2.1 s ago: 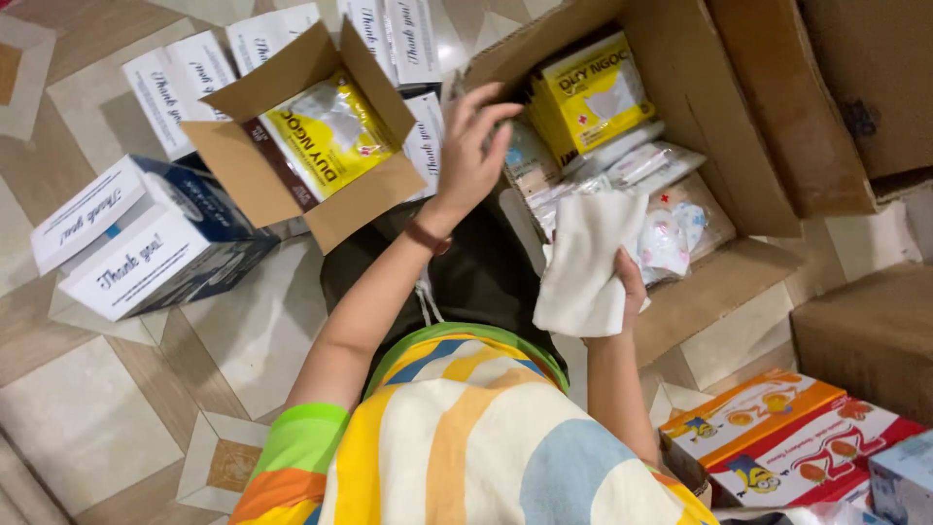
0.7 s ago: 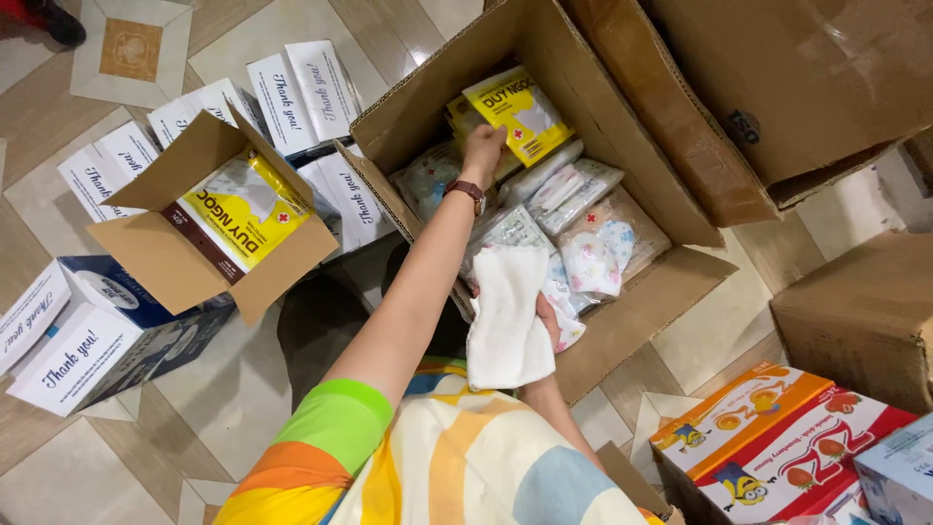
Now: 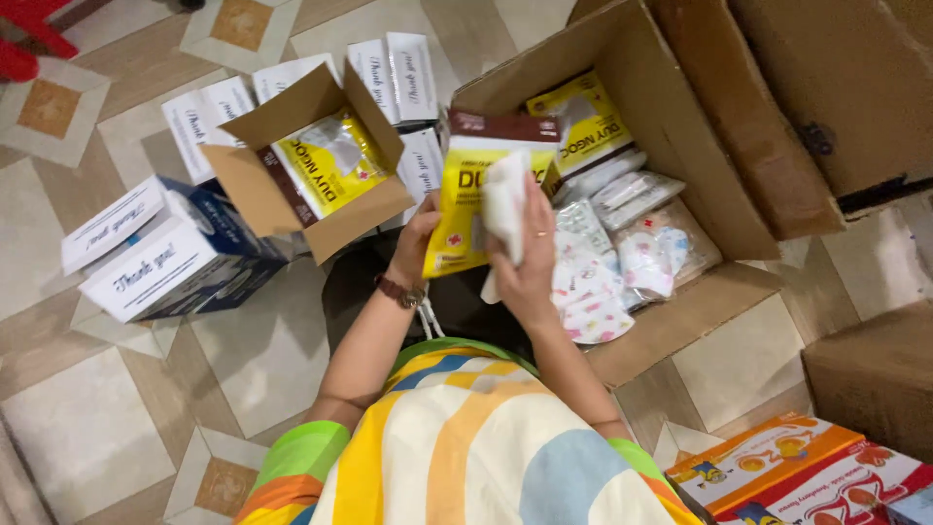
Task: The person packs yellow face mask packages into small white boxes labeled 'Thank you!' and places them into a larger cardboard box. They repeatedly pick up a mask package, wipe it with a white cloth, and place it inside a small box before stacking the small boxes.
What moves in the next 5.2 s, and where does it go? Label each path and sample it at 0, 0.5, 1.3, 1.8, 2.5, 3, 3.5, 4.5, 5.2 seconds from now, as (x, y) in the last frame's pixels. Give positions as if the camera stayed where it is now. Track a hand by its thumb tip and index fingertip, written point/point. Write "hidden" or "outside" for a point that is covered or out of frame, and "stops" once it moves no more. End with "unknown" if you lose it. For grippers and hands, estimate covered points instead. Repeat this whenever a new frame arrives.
white cloth: (504, 211) (365, 268) (386, 262) (455, 292) (421, 232) (324, 259) (424, 249) (437, 289) (435, 273)
yellow face mask package: (481, 190) (389, 210) (327, 228) (371, 244) (337, 248) (332, 229) (360, 245) (279, 247) (303, 161)
left hand: (435, 215)/(444, 218) (361, 222)/(397, 198) (351, 220)/(385, 192) (330, 218)/(370, 201) (334, 237)/(373, 217) (344, 263)/(360, 225) (375, 250)/(369, 203) (310, 248)/(298, 229) (309, 159)/(294, 144)
right hand: (496, 239)/(519, 188) (353, 305)/(323, 271) (367, 295)/(370, 242) (443, 282)/(434, 261) (418, 246)/(426, 205) (329, 288)/(292, 256) (416, 246)/(421, 218) (447, 241)/(422, 241) (450, 246)/(420, 247)

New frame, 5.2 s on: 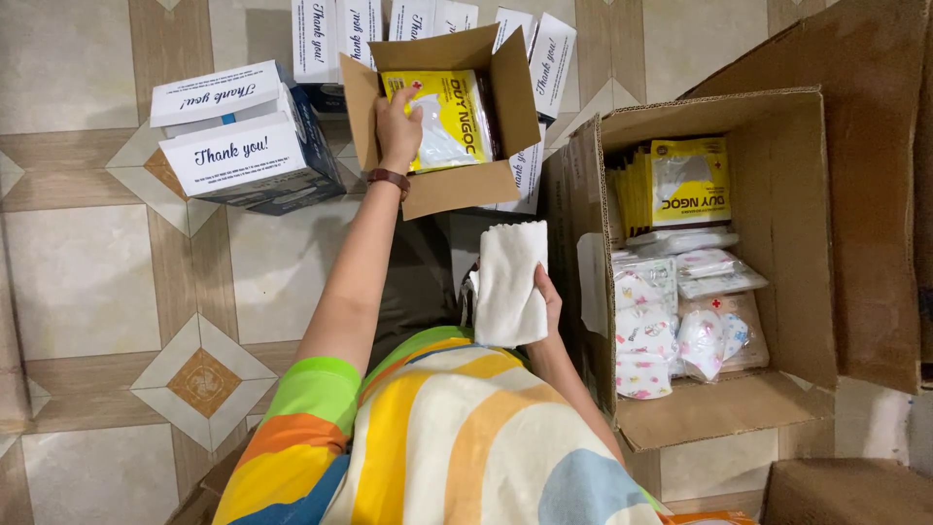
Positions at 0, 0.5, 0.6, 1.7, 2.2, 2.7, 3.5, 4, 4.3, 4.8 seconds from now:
white cloth: (510, 283) (505, 281) (506, 283) (512, 287) (544, 223) (512, 196) (544, 235) (511, 202) (507, 201) (503, 208)
small white 'Thank you!' box: (440, 120) (440, 120) (440, 120) (450, 124) (451, 127) (430, 123) (443, 144) (447, 143) (440, 144) (436, 149)
left hand: (422, 108)/(415, 86) (462, 156)/(459, 120) (461, 156)/(457, 121) (432, 130)/(440, 108) (426, 153)/(417, 99) (413, 109)/(407, 48) (425, 160)/(420, 129) (407, 149)/(413, 135) (410, 153)/(401, 136) (405, 156)/(396, 141)
right hand: (540, 266)/(503, 250) (534, 264)/(496, 251) (534, 264)/(496, 250) (541, 269)/(508, 253) (573, 209)/(549, 187) (533, 165)/(500, 155) (542, 215)/(513, 207) (526, 180)/(501, 179) (513, 178)/(504, 182) (505, 191)/(499, 193)

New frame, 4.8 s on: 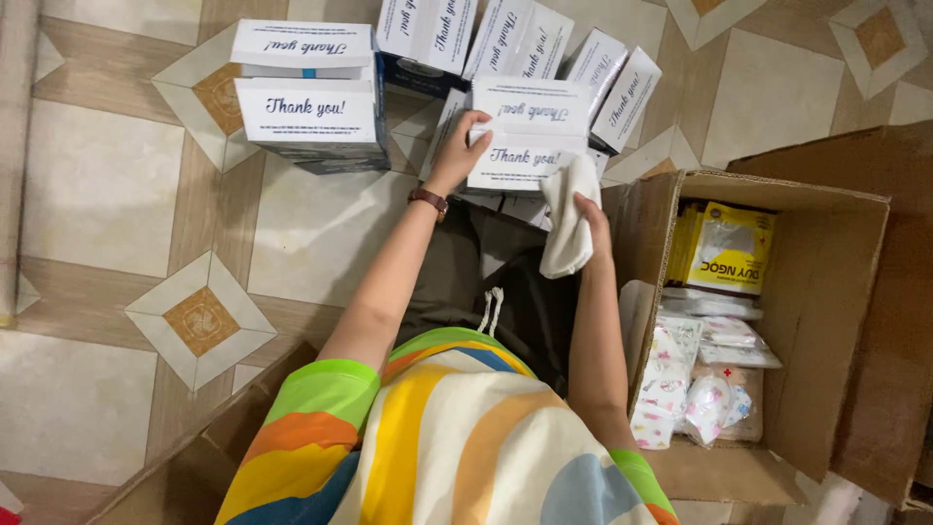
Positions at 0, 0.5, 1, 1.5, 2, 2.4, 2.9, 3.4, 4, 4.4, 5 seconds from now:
white cloth: (567, 213) (492, 101) (338, 60) (491, 191) (467, 88) (441, 63) (474, 75) (500, 242) (534, 163) (560, 171) (547, 149)
small white 'Thank you!' box: (528, 136) (368, 83) (241, 76) (284, 41) stops
small white 'Thank you!' box: (426, 36) (426, 36) (426, 36) (426, 36) (426, 17) (413, 34) outside (540, 161) (535, 168) (537, 170) (546, 174)
left hand: (491, 134)/(486, 117) (349, 129)/(329, 104) (281, 139)/(226, 120) (393, 152)/(387, 134) (432, 49)/(420, 27) (389, 36)/(356, 34) outside (542, 135)/(532, 110) (482, 165)/(483, 147) (493, 177)/(489, 145) (499, 186)/(495, 148)
right hand: (576, 196)/(564, 197) (480, 93)/(495, 57) (320, 44)/outside (494, 166)/(481, 164) (469, 67)/(458, 77) (431, 51)/(440, 42) (474, 61)/(481, 50) (505, 229)/(506, 212) (519, 190)/(536, 163) (536, 188)/(547, 159) (532, 166)/(540, 130)

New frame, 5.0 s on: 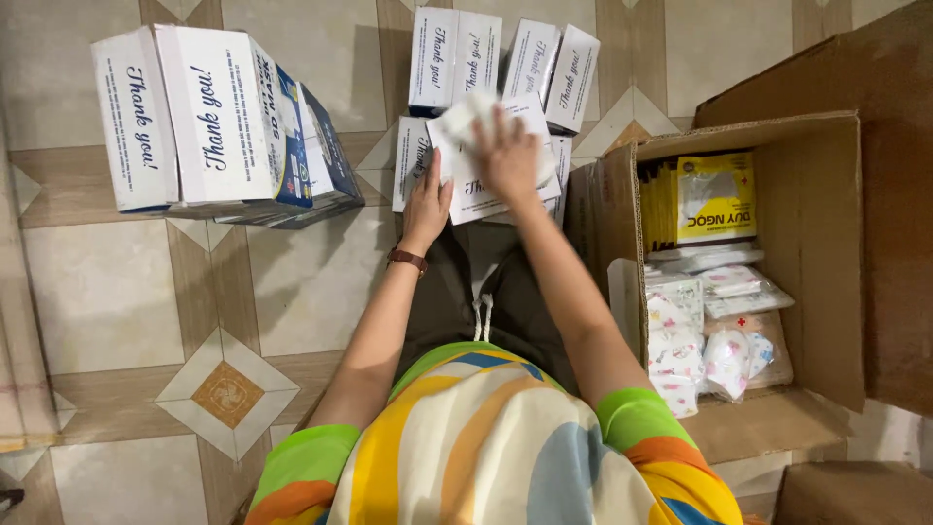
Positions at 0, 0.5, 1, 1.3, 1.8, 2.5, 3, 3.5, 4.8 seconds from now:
white cloth: (488, 131) (579, 149) (619, 237) (607, 235) (613, 238) (503, 237) (505, 241) (495, 241) (527, 218)
small white 'Thank you!' box: (493, 157) (492, 163) (487, 167) (495, 177) (493, 179) (494, 178) (492, 160) (481, 169) (483, 164)
left hand: (450, 182)/(434, 147) (442, 171)/(429, 147) (421, 181)/(435, 197) (461, 223)/(439, 177) (455, 242)/(461, 240) (475, 189)/(478, 185) (469, 92)/(489, 67) (487, 145)/(474, 80) (385, 158)/(387, 116)
right hand: (478, 153)/(476, 114) (577, 152)/(593, 128) (639, 249)/(650, 219) (624, 246)/(635, 212) (626, 252)/(644, 216) (503, 269)/(502, 228) (500, 272)/(501, 231) (496, 267)/(502, 211) (524, 240)/(547, 176)

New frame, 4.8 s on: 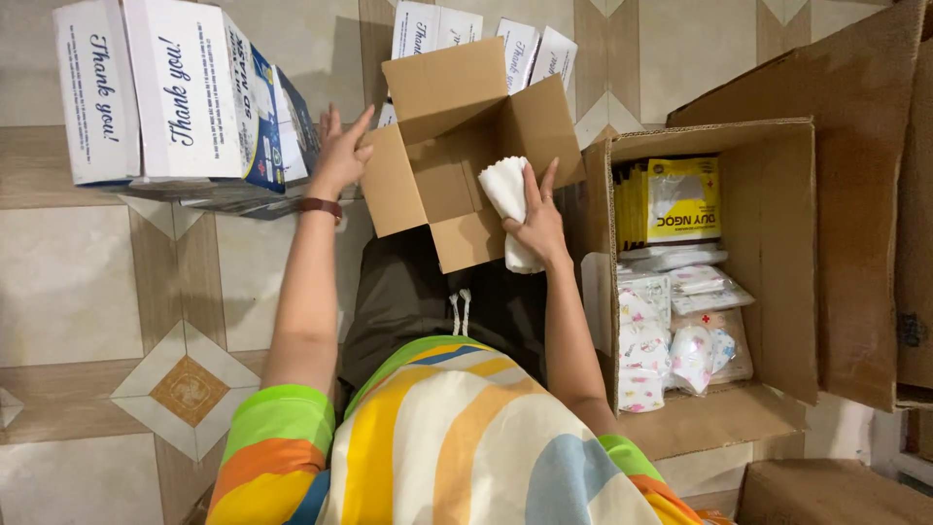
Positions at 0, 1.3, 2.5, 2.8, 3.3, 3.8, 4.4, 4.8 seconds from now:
white cloth: (510, 204) (509, 198) (597, 313) (781, 417) (800, 430) (803, 418) (773, 394) (738, 285)
yellow face mask package: (682, 200) (682, 200) (682, 200) (682, 200) (713, 206) (707, 187) (719, 214) (679, 238)
small white 'Thank you!' box: (466, 156) (454, 153) (452, 123) stops
left hand: (369, 150)/(371, 108) (396, 148)/(380, 95) (594, 211)/(605, 195) (699, 222)/(710, 214) (711, 180)/(700, 169) (688, 197)/(673, 194) (726, 200)/(724, 196) (630, 253)/(652, 259)
right hand: (508, 226)/(528, 163) (503, 207)/(532, 159) (624, 325)/(624, 304) (799, 434)/(802, 402) (815, 440)/(820, 449) (814, 423)/(822, 427) (803, 409)/(795, 397) (702, 292)/(762, 269)

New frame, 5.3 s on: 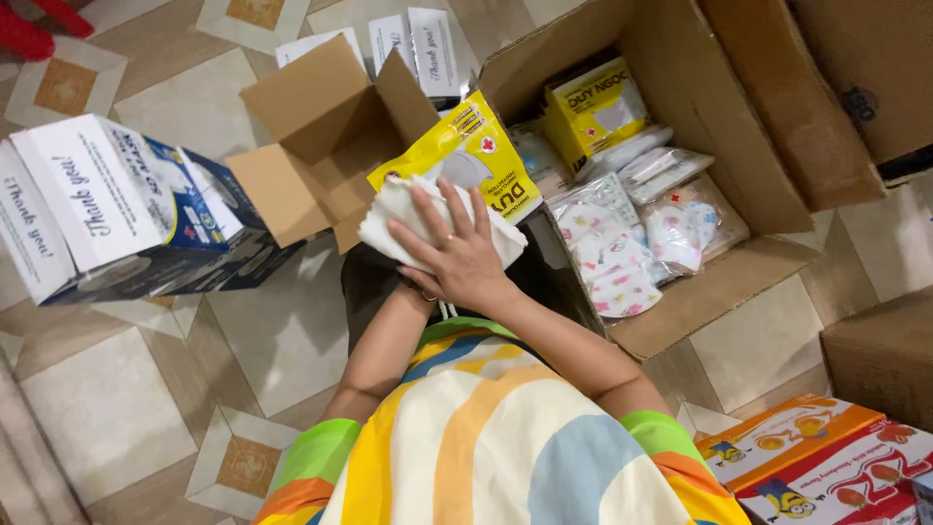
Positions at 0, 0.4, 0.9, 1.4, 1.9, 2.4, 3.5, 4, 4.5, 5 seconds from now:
white cloth: (430, 226) (442, 152) (437, 212) (494, 250) (395, 161) (345, 178) (470, 227) (476, 207) (472, 221) (496, 210)
yellow face mask package: (459, 175) (414, 205) (411, 181) (415, 176) (394, 187) (375, 192) (387, 129) (346, 147) (371, 173) (360, 166)
left hand: (429, 176)/(471, 159) (396, 182)/(430, 147) (383, 174)/(401, 134) (352, 171)/(380, 145) (359, 186)/(388, 150) (324, 213)/(341, 166) (338, 107)/(338, 108) (327, 112)/(325, 114) (345, 146)/(345, 147) (381, 169)/(375, 154)
right hand: (402, 271)/(392, 224) (421, 175)/(430, 130) (432, 265)/(444, 197) (487, 197)/(468, 198) (395, 201)/(395, 139) (338, 215)/(317, 172) (476, 171)/(455, 163) (496, 181)/(464, 174) (490, 196)/(462, 192) (517, 195)/(485, 177)

